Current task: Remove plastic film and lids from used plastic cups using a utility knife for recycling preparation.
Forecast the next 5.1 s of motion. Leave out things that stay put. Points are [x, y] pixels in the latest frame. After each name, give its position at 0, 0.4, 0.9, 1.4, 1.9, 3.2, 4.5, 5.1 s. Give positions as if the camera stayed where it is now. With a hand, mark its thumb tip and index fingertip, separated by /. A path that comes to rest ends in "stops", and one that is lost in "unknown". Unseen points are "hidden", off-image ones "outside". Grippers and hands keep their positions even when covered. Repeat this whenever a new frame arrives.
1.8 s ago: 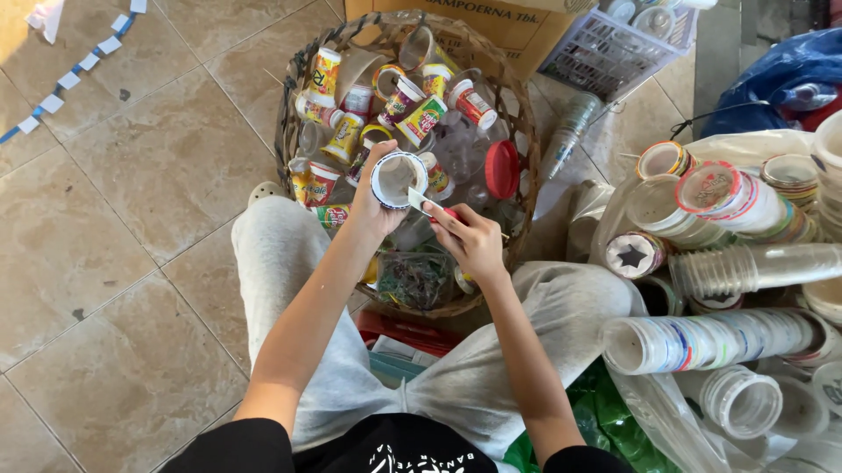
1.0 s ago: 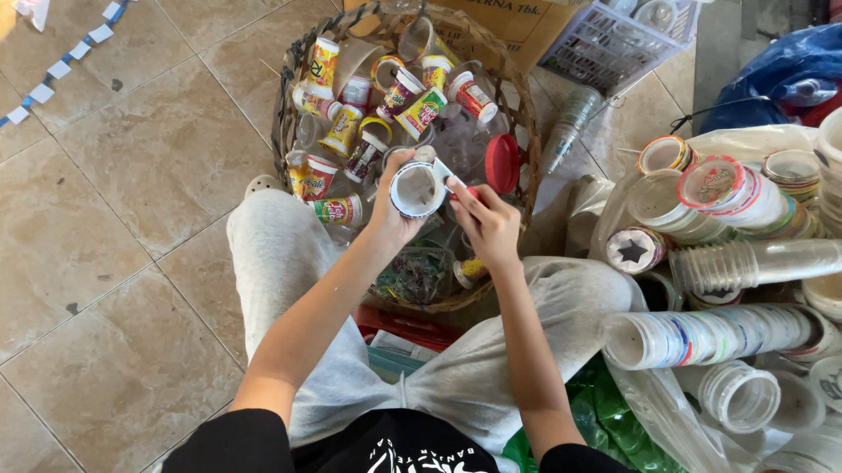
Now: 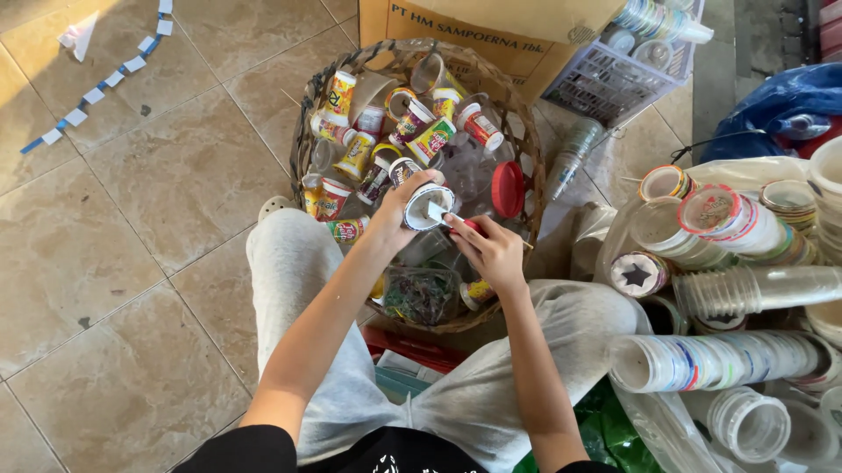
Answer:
dark purple Power F plastic cup: [421, 194] [428, 181] [411, 181] [416, 182] [407, 191] [404, 187] [419, 195] [428, 180]
red-handled utility knife: [460, 223] [455, 226] [436, 235] [435, 230] [439, 231] [442, 232] [467, 224] [457, 231]
left hand: [434, 169]/[432, 178] [420, 158]/[431, 161] [411, 154]/[418, 152] [406, 151]/[413, 160] [390, 158]/[400, 164] [385, 155]/[399, 160] [420, 162]/[426, 175] [453, 175]/[435, 170]
right hand: [455, 233]/[448, 217] [456, 232]/[448, 205] [437, 242]/[423, 215] [432, 238]/[422, 213] [429, 240]/[419, 221] [433, 239]/[424, 218] [456, 230]/[449, 212] [448, 238]/[440, 217]

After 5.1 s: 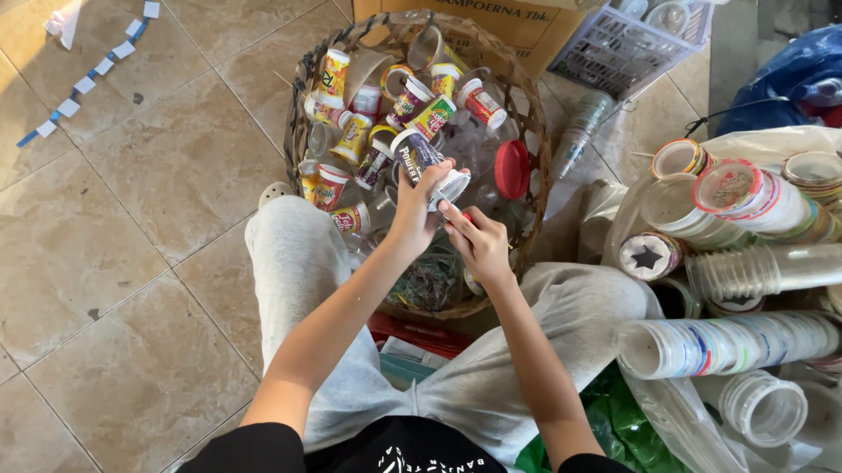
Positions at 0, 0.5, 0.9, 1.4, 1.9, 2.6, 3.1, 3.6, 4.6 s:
red-handled utility knife: [457, 219] [463, 215] [455, 217] [458, 215] [461, 212] [466, 212] [457, 213] [452, 218] [476, 220]
left hand: [451, 161]/[432, 156] [457, 172]/[430, 163] [447, 168]/[428, 162] [453, 170]/[432, 165] [447, 170]/[423, 165] [451, 172]/[428, 166] [451, 173]/[426, 170] [415, 144]/[428, 144] [461, 164]/[443, 157]
right hand: [448, 226]/[439, 205] [448, 219]/[447, 194] [440, 224]/[435, 203] [445, 224]/[441, 202] [449, 214]/[445, 189] [454, 216]/[450, 190] [446, 218]/[442, 194] [454, 224]/[446, 197] [472, 223]/[484, 178]

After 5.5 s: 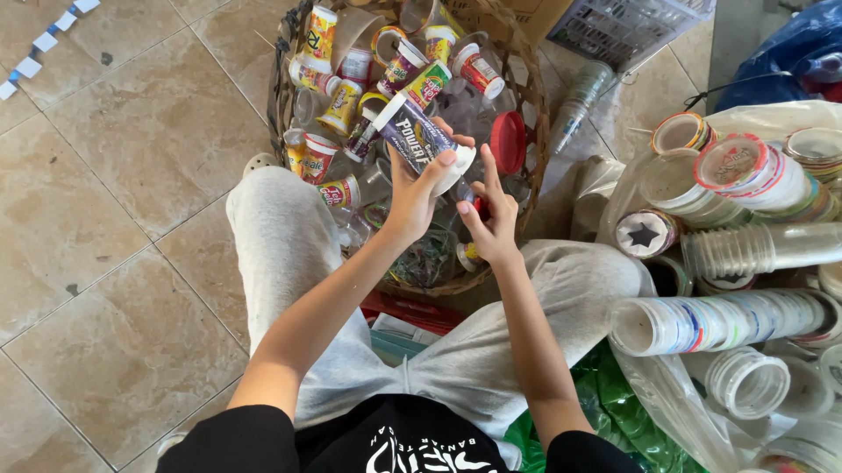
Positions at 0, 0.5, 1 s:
left hand: [451, 154]/[423, 120] [447, 152]/[409, 125] [440, 159]/[401, 118]
right hand: [464, 202]/[490, 147] [449, 197]/[469, 146] [449, 190]/[457, 148]

